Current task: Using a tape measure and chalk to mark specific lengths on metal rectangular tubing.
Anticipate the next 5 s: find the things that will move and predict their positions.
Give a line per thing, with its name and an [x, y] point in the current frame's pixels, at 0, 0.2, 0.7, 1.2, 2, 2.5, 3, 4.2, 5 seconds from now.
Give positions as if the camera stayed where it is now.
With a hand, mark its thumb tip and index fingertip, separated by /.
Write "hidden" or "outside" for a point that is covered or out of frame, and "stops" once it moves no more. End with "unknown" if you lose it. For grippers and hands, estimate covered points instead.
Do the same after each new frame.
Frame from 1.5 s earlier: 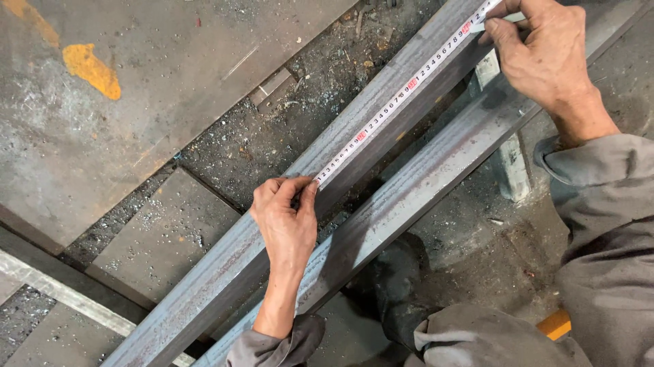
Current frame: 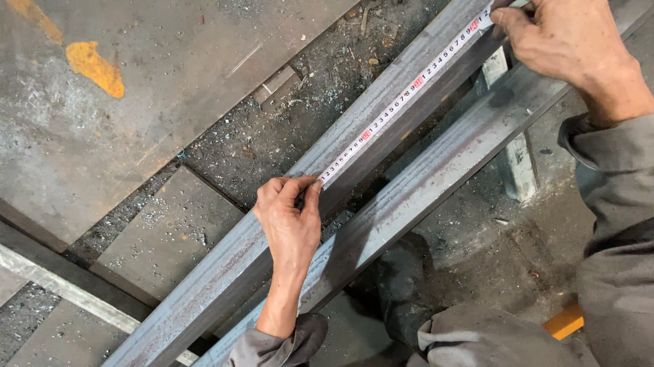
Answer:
white measuring tape: [418, 83] [418, 82] [418, 82] [419, 83] [413, 87] [414, 88] [413, 90] [471, 134] [475, 159]
white chalk stick: [518, 4] [518, 5] [524, 30] [540, 60] [535, 65] [534, 63] [570, 3] [612, 79] hidden
left hand: [319, 185]/[313, 181] [319, 184]/[313, 181] [318, 184]/[313, 181] [319, 184]/[313, 180] [316, 187]/[311, 182] [316, 188]/[311, 183] [317, 189]/[311, 183] [366, 233]/[364, 228] [383, 246]/[377, 240]
right hand: [497, 16]/[503, 10] [496, 17]/[504, 11] [521, 34]/[526, 20] [534, 58]/[535, 43] [533, 63]/[535, 52] [528, 63]/[536, 26] [560, 16]/outside [613, 84]/[615, 82] [519, 162]/[513, 136]

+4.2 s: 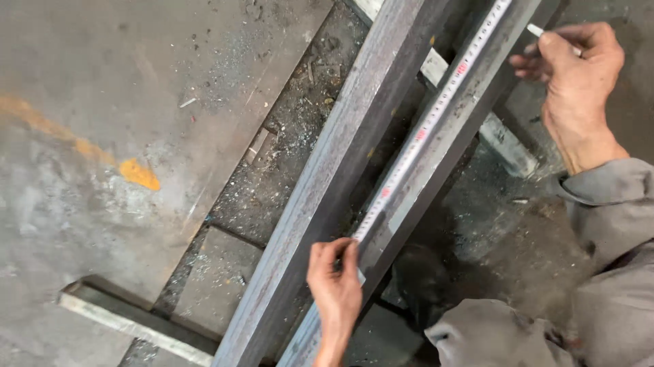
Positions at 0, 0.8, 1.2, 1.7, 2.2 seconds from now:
white measuring tape: [421, 135] [439, 154] stops
left hand: [352, 246]/[350, 242] [378, 254]/[373, 249] stops
right hand: [550, 43]/[552, 40] [486, 143]/[468, 122] [488, 145]/[470, 121] stops

